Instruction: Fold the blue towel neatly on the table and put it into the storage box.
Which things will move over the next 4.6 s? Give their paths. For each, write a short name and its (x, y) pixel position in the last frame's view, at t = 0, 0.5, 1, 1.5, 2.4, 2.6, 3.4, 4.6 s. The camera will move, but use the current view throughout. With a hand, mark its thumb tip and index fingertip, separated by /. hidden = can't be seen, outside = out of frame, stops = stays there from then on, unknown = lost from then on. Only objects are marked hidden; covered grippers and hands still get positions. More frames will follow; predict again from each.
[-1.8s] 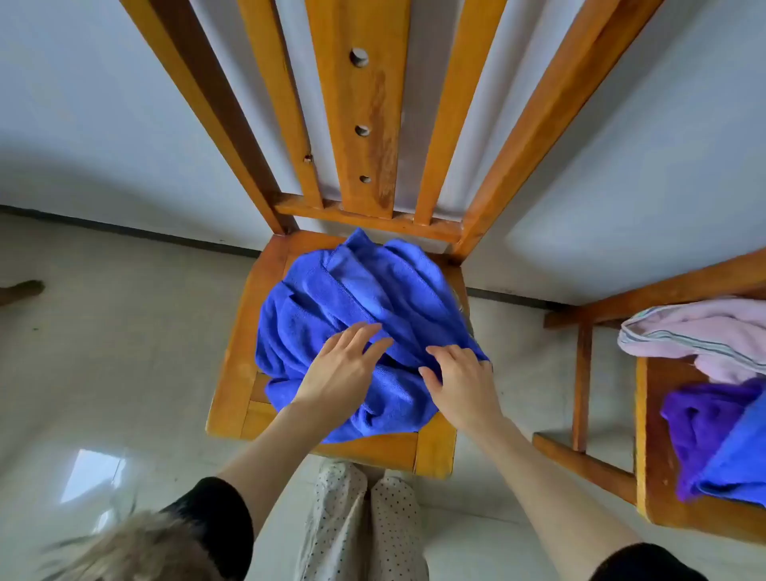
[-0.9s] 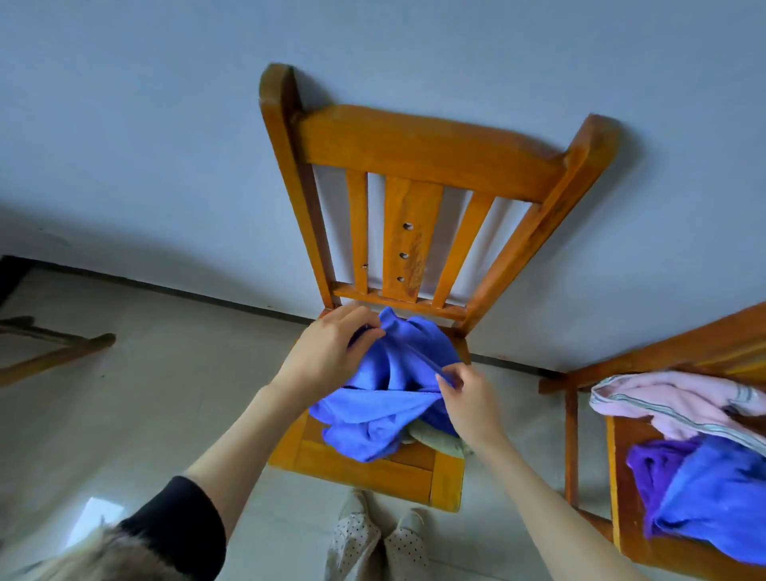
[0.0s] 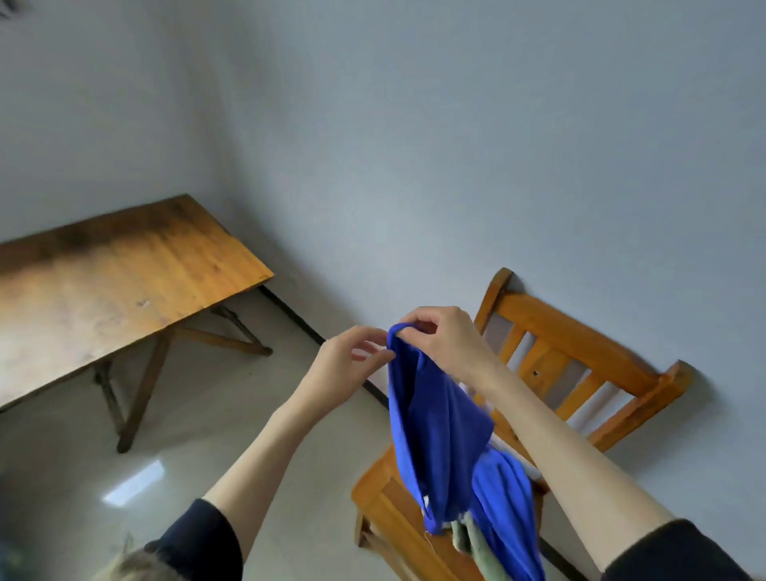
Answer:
blue towel: (433, 429) (168, 367) (34, 295) (94, 272) (111, 261) (115, 267) (112, 273) (92, 283)
left hand: (392, 352)/(397, 344) (116, 292)/(128, 294) outside outside (24, 234)/(34, 235) (32, 251)/(42, 249) outside outside
right hand: (399, 328)/(392, 335) (151, 264)/(155, 267) (130, 218)/(118, 221) (153, 196)/(144, 201) (144, 202)/(148, 206) (143, 216)/(147, 216) (108, 296)/(100, 279) (107, 296)/(101, 278)

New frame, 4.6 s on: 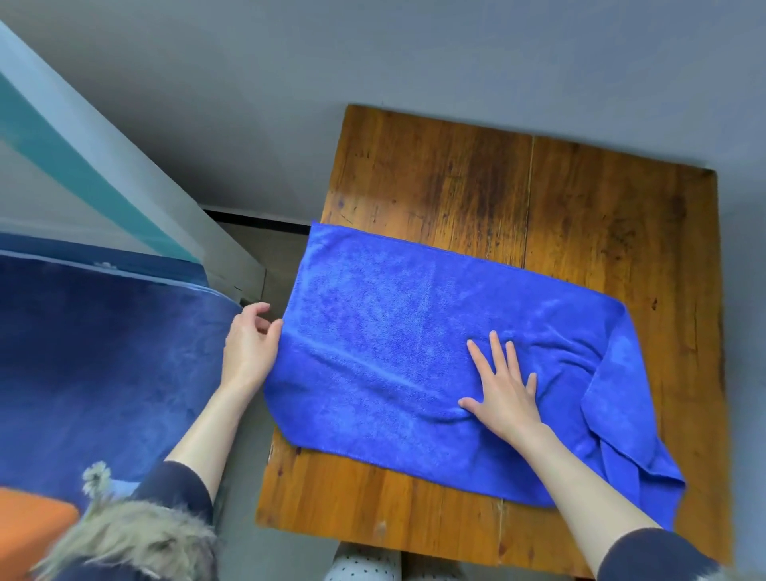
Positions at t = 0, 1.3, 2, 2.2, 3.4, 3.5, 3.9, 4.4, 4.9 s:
blue towel: (461, 371) (477, 378) (519, 381) (517, 383) (514, 378) (518, 379) (508, 374) (555, 388) (588, 404)
left hand: (278, 319)/(270, 306) (550, 413)/(559, 360) (566, 413)/(579, 351) (566, 410)/(578, 351) (660, 479)/(635, 460) (639, 466)/(643, 477) (621, 455)/(609, 470) (756, 496)/(744, 508) (665, 475)/(668, 494)
right hand: (460, 397)/(473, 337) (636, 432)/(631, 420) (716, 408)/(715, 418) (712, 464)/(728, 484) (697, 405)/(685, 424) (719, 391)/(710, 416) (727, 353)/(738, 369) outside outside

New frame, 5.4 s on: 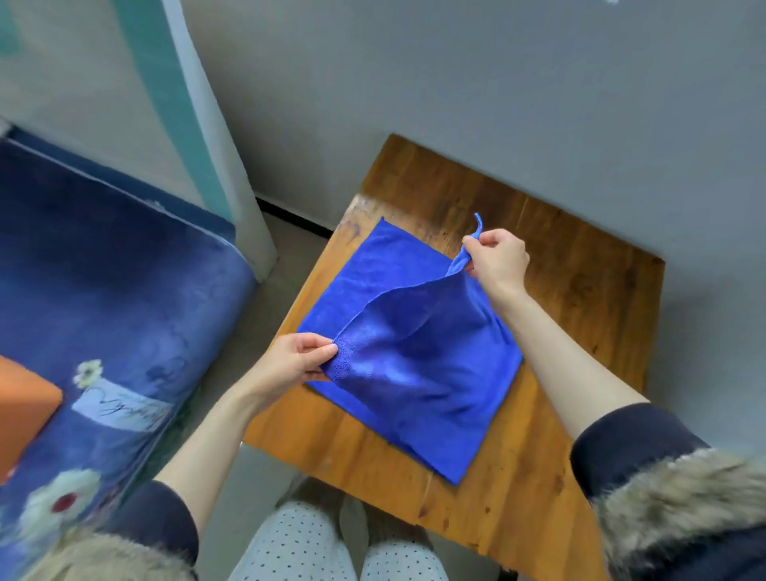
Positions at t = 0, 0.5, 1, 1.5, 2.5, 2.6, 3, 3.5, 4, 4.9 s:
blue towel: (416, 353) (400, 339) (406, 334) (404, 335) (447, 398) (446, 397) (445, 402) (451, 399) (457, 402) (523, 267)
left hand: (337, 348)/(343, 356) (279, 349)/(289, 349) (305, 333)/(305, 336) (291, 343)/(279, 339) (362, 326)/(360, 325) (365, 325)/(360, 323) (362, 324)/(356, 324) (363, 325)/(360, 327) (366, 317)/(364, 323) (437, 141)/(436, 150)
right hand: (464, 239)/(467, 244) (393, 262)/(397, 264) (374, 341)/(391, 299) (378, 345)/(391, 298) (461, 373)/(469, 385) (492, 355)/(494, 367) (494, 328)/(493, 323) (507, 322)/(508, 322) (504, 321)/(506, 321) (710, 298)/(725, 304)

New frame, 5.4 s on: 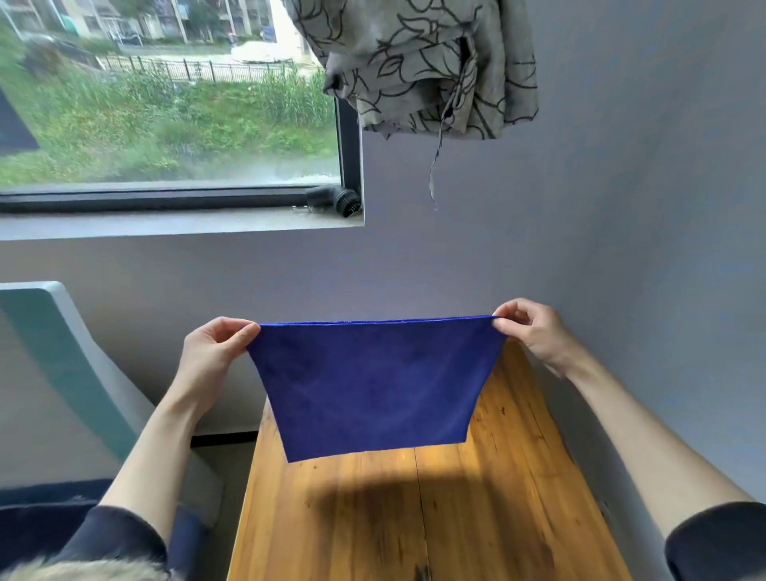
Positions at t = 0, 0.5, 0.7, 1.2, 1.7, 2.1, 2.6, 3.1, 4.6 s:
blue towel: (377, 383) (382, 398) (381, 389) (392, 361) (395, 330) (406, 483) (416, 511) (412, 512) (413, 474)
left hand: (257, 326)/(258, 327) (252, 335)/(255, 332) (262, 339)/(263, 336) (285, 319)/(288, 319) (288, 311)/(295, 309) (308, 503)/(312, 506) (325, 474)/(326, 474) (326, 463)/(328, 465) (334, 478)/(325, 463)
right hand: (493, 321)/(492, 320) (495, 329)/(496, 321) (497, 334)/(486, 324) (481, 298)/(486, 298) (500, 295)/(504, 292) (509, 485)/(510, 485) (502, 471)/(500, 470) (486, 459)/(486, 461) (398, 488)/(397, 458)

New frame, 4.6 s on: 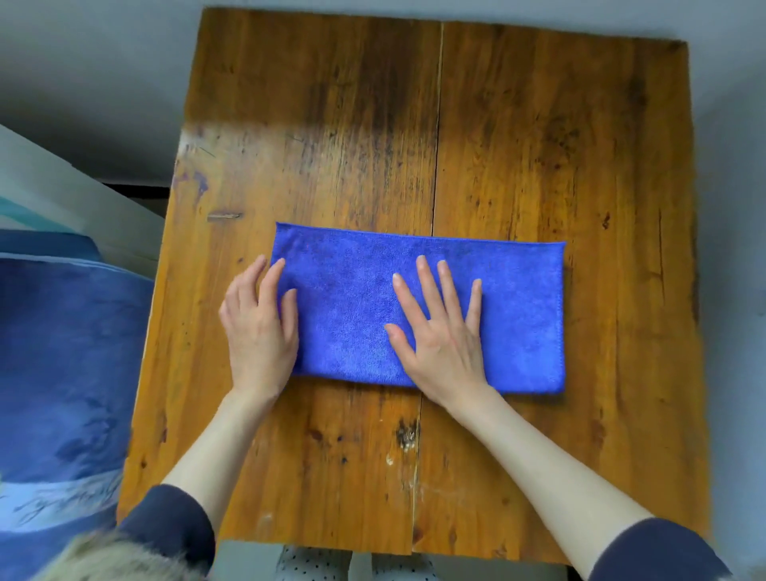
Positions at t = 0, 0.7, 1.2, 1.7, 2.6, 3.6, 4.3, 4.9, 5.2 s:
blue towel: (419, 311) (419, 311) (416, 310) (394, 279) (452, 286) (455, 285) stops
left hand: (288, 292)/(277, 266) (278, 306)/(265, 315) (277, 306)/(269, 294) (274, 255)/(277, 246) (533, 300)/(523, 291) (459, 315)/(460, 263) (472, 319)/(475, 277) (450, 273)/(458, 233) (452, 272)/(448, 234)
right hand: (391, 321)/(399, 276) (371, 326)/(380, 283) (370, 324)/(379, 280) (380, 293)/(382, 270) (543, 320)/(514, 323) (517, 255)/(517, 243) (538, 237)/(529, 226) (499, 259)/(508, 221) (488, 258)/(504, 221)

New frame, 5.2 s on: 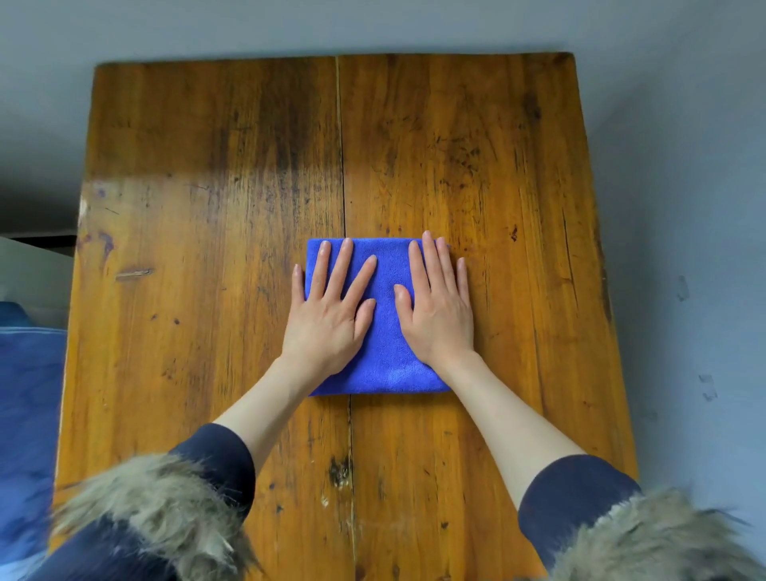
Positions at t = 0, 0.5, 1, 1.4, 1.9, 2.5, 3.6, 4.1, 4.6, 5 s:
blue towel: (378, 316) (376, 316) (374, 325) (362, 377) outside outside outside outside stops
left hand: (369, 303)/(364, 264) (320, 314)/(291, 283) (324, 319)/(309, 293) (301, 374)/(292, 348) outside outside outside outside outside outside
right hand: (401, 286)/(415, 246) (443, 301)/(453, 300) (423, 309)/(428, 325) (410, 356)/(413, 337) outside outside outside outside outside outside

